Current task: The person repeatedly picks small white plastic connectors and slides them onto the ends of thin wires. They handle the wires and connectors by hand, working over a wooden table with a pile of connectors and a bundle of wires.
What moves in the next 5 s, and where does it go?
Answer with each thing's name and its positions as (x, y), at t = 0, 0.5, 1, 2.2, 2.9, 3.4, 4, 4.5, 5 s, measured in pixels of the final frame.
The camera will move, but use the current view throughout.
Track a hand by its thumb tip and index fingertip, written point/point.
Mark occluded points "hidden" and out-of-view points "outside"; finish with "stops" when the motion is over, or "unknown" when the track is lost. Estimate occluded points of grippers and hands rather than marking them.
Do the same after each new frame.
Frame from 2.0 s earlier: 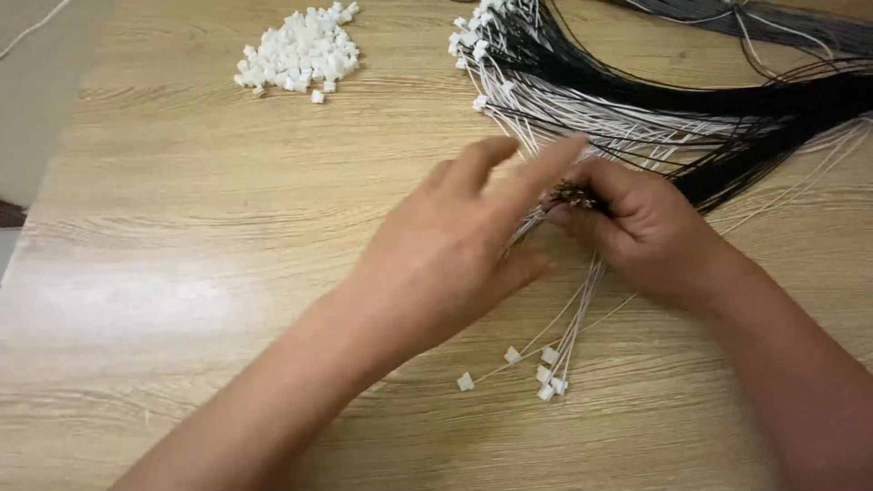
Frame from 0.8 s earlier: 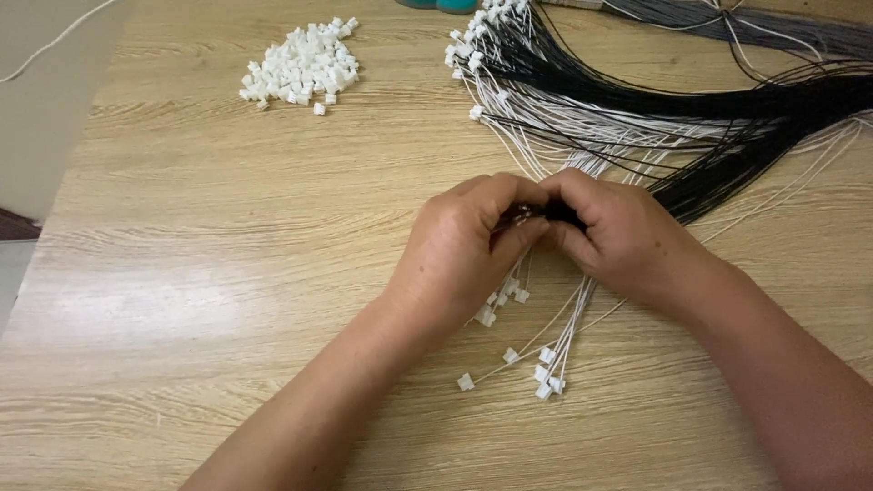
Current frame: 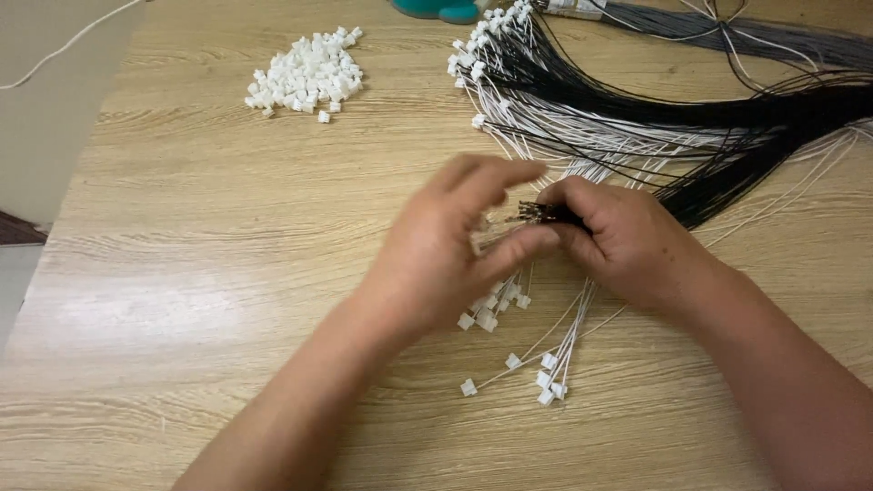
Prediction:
bundle of black wires: (693, 199) (700, 196) (723, 183) (705, 194) (712, 182) (703, 190) (702, 192) (702, 192) (713, 187)
white wire with plastic connector: hidden hidden hidden (486, 205) (488, 194) (485, 190) (483, 187) (480, 195) (488, 197)
left hand: (548, 238)/(549, 168) (540, 231)/(543, 215) (538, 229)/(542, 215) (481, 202)/(488, 191) (481, 192)/(484, 181) (490, 194)/(488, 182) (449, 248)/(461, 230) (450, 238)/(462, 226) (490, 206)/(493, 191)
right hand: (541, 232)/(545, 220) (544, 253)/(535, 198) (563, 281)/(562, 175) (495, 213)/(492, 202) (513, 203)/(513, 191) (508, 196)/(503, 188) (510, 191)/(507, 185) (510, 203)/(505, 197) (513, 228)/(502, 200)

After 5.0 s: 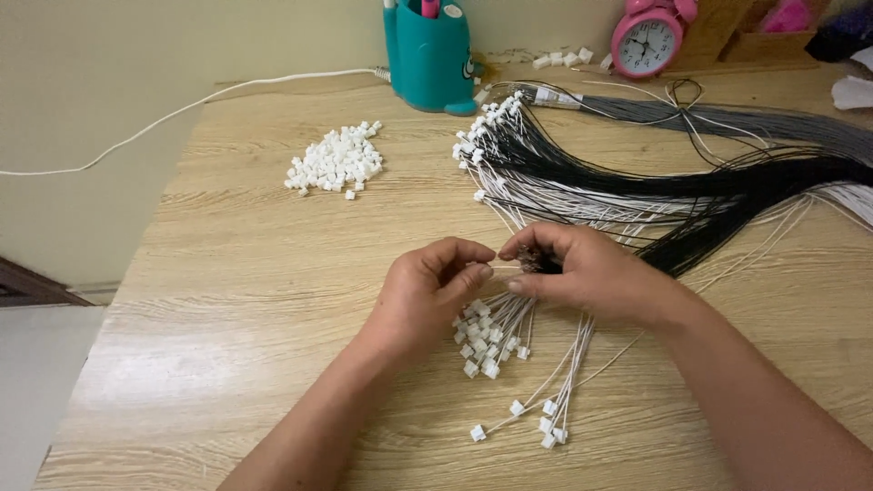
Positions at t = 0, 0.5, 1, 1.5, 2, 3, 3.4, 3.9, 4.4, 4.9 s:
white wire with plastic connector: (488, 262) (458, 262) (452, 257) (451, 254) (449, 255) (477, 253) (468, 251) (473, 252) (478, 252) (483, 248)
left hand: (490, 270)/(493, 256) (480, 265)/(490, 261) (476, 259)/(484, 252) (468, 267)/(478, 248) (469, 262)/(469, 253) (495, 254)/(500, 253) (488, 254)/(493, 246) (492, 250)/(500, 255) (487, 248)/(489, 229) (484, 249)/(496, 231)
right hand: (511, 288)/(501, 263) (519, 252)/(512, 247) (512, 270)/(511, 262) (522, 303)/(517, 282) (518, 300)/(520, 283) (513, 252)/(510, 249) (514, 250)/(510, 247) (516, 254)/(512, 244) (518, 236)/(513, 245) (515, 239)/(512, 246)

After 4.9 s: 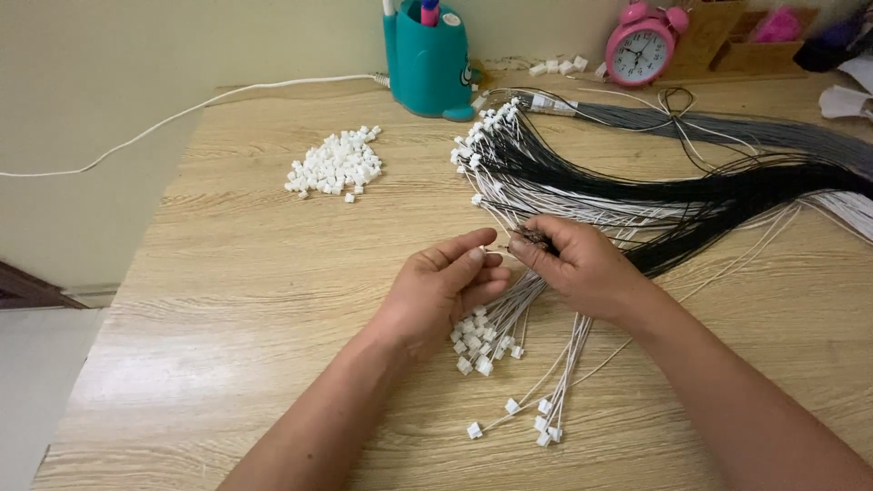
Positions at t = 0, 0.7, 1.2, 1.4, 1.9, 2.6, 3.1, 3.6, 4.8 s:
left hand: (483, 252)/(494, 234) (485, 260)/(491, 250) (484, 261)/(490, 250) (485, 260)/(490, 249) (496, 255)/(502, 253) (489, 243)/(497, 248) (492, 244)/(500, 252) (487, 257)/(492, 241) (494, 250)/(494, 232)
right hand: (513, 243)/(510, 249) (511, 255)/(505, 246) (510, 260)/(507, 251) (510, 257)/(506, 249) (513, 258)/(507, 248) (512, 259)/(508, 247) (512, 254)/(509, 247) (512, 250)/(512, 254) (507, 246)/(509, 253)

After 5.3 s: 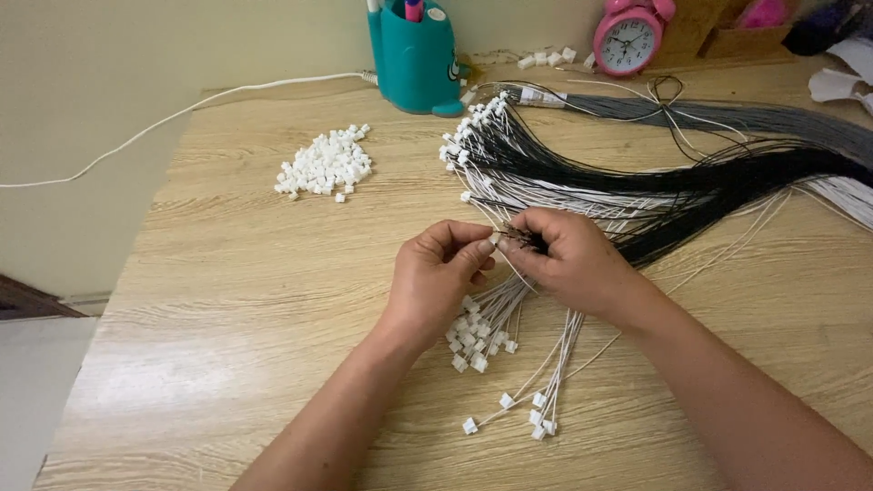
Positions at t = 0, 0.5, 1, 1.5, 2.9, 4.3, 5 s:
white wire with plastic connector: (494, 239) (453, 226) (464, 204) stops
white wire with plastic connector: hidden hidden hidden hidden (461, 260) (469, 251) (475, 240)
left hand: (490, 245)/(488, 234) (458, 226)/(457, 217) (461, 226)/(456, 215) (483, 251)/(487, 242) (461, 265)/(463, 263) (474, 264)/(479, 249) (467, 237)/(475, 237)

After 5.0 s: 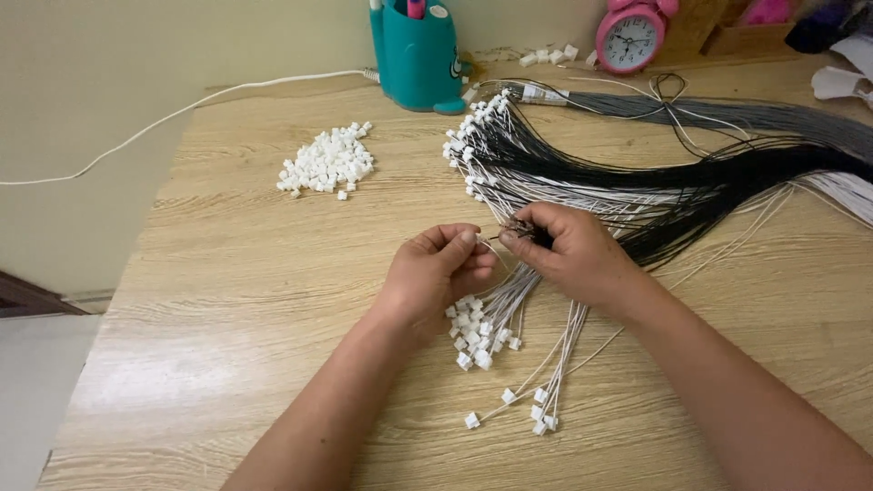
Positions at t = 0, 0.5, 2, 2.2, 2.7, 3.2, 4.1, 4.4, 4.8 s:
white wire with plastic connector: (476, 237) (480, 236) (457, 217) (463, 206) stops
white wire with plastic connector: hidden hidden hidden (449, 259) (447, 263) (468, 280) (479, 253) stops
left hand: (468, 234)/(476, 234) (470, 231)/(476, 233) (456, 209)/(461, 207) (459, 222)/(442, 195) (479, 305)/(478, 292) (480, 298)/(478, 289) (487, 260)/(487, 259) stops
right hand: (505, 241)/(505, 234) (504, 244)/(509, 234) (501, 267)/(488, 265) (498, 258)/(492, 254) (506, 258)/(503, 238) (503, 262)/(509, 245) (498, 266)/(506, 250) (496, 271)/(498, 257) (502, 266)/(499, 256)

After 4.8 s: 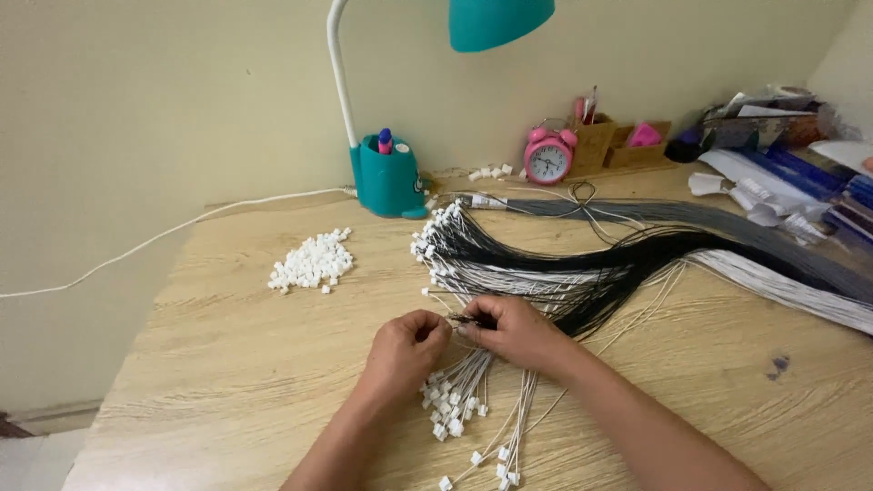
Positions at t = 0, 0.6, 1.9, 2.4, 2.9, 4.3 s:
left hand: (446, 331)/(450, 331) (434, 319)/(448, 311) (443, 323)/(446, 308) (435, 322)/(440, 314) (439, 312)/(439, 303) (438, 319)/(446, 310)
right hand: (463, 332)/(460, 324) (467, 316)/(468, 310) (459, 315)/(462, 312) (460, 316)/(461, 316) (465, 317)/(465, 311) (467, 322)/(462, 317)

